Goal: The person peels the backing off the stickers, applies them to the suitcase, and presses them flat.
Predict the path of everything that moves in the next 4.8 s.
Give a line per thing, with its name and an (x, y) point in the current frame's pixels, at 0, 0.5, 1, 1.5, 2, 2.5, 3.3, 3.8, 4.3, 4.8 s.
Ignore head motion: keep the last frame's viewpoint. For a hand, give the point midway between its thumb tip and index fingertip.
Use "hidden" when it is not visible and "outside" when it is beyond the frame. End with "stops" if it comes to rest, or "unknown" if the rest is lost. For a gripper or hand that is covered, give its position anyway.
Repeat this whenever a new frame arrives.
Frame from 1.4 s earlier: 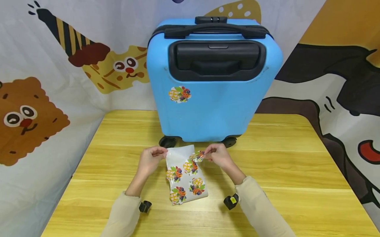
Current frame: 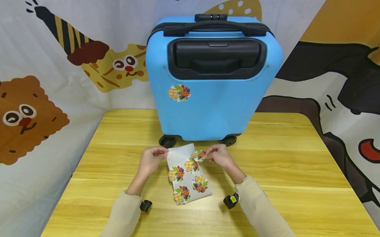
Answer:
white sticker backing sheet: (188, 174) (189, 174) (188, 175) (189, 175) (190, 174) (188, 175) (186, 174) (177, 170) (177, 175) (176, 173)
colorful fruit sticker: (176, 174) (177, 175) (176, 175) (177, 176) (178, 174) (177, 174) (175, 174) (168, 164) hidden hidden
left hand: (168, 154) (168, 155) (169, 155) (169, 155) (168, 155) (168, 155) (167, 152) (170, 152) (187, 163) (188, 164)

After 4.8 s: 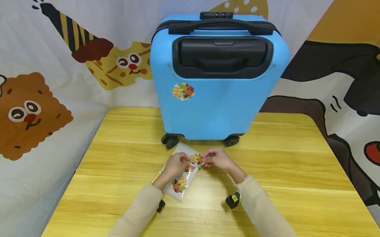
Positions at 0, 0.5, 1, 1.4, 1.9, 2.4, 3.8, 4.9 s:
white sticker backing sheet: (179, 172) (178, 172) (178, 172) (178, 173) (179, 174) (179, 175) (185, 178) (186, 179)
colorful fruit sticker: (197, 160) (199, 159) (200, 160) (200, 161) (200, 162) (201, 163) (209, 160) (203, 141)
left hand: (191, 163) (192, 163) (192, 164) (192, 165) (193, 167) (194, 167) (186, 164) (197, 141)
right hand: (203, 160) (205, 159) (206, 160) (206, 161) (207, 163) (208, 164) (216, 160) (210, 140)

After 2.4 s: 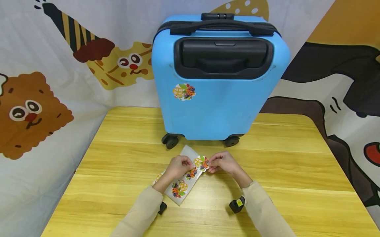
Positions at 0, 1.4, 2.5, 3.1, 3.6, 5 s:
colorful fruit sticker: (201, 163) (209, 160) (203, 142) (208, 110) (211, 98) (212, 92)
left hand: (194, 167) (186, 164) (197, 141) (202, 109) (206, 95) (203, 92)
right hand: (209, 164) (216, 160) (211, 140) (216, 109) (220, 97) (223, 93)

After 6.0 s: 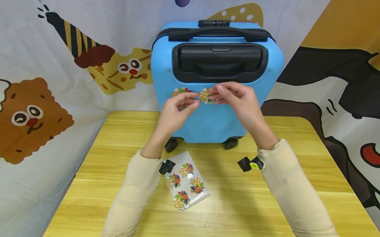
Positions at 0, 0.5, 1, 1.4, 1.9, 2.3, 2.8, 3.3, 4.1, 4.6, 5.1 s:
left hand: (200, 99) (201, 99) (201, 99) (201, 99) (193, 111) (174, 138) (160, 161) (162, 168) (162, 166) (168, 165) (175, 165)
right hand: (216, 89) (212, 101) (212, 89) (215, 95) (217, 101) (211, 133) (200, 158) (197, 162) stops

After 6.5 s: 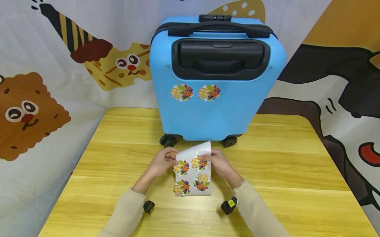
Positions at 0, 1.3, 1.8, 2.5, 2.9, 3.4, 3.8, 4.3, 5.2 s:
white sticker backing sheet: (193, 171) (191, 173) (191, 172) (189, 172) stops
colorful fruit sticker: (182, 167) (184, 164) (185, 164) (184, 164) (184, 165) (186, 163) (189, 162) (191, 161) (195, 150)
left hand: (179, 158) (183, 157) (184, 156) (185, 153) (183, 153) (176, 153) (171, 157) (176, 159) (188, 150)
right hand: (199, 158) (190, 160) (189, 160) (189, 161) (189, 162) (192, 163) (196, 162) (196, 161) (202, 151)

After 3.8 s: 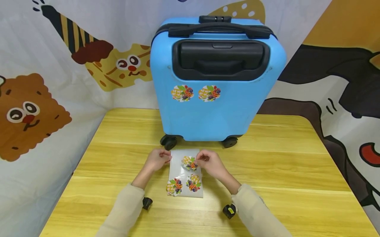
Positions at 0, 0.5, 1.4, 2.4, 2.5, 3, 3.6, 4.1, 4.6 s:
colorful fruit sticker: (189, 162) (191, 162) (195, 151) (213, 124) (215, 122) (223, 113) (233, 104) (238, 98) (240, 95)
left hand: (171, 157) (177, 160) (188, 151) (207, 123) (209, 121) (217, 111) (226, 101) (231, 95) (233, 93)
right hand: (196, 163) (197, 162) (202, 151) (223, 122) (225, 120) (233, 110) (243, 101) (249, 95) (252, 92)

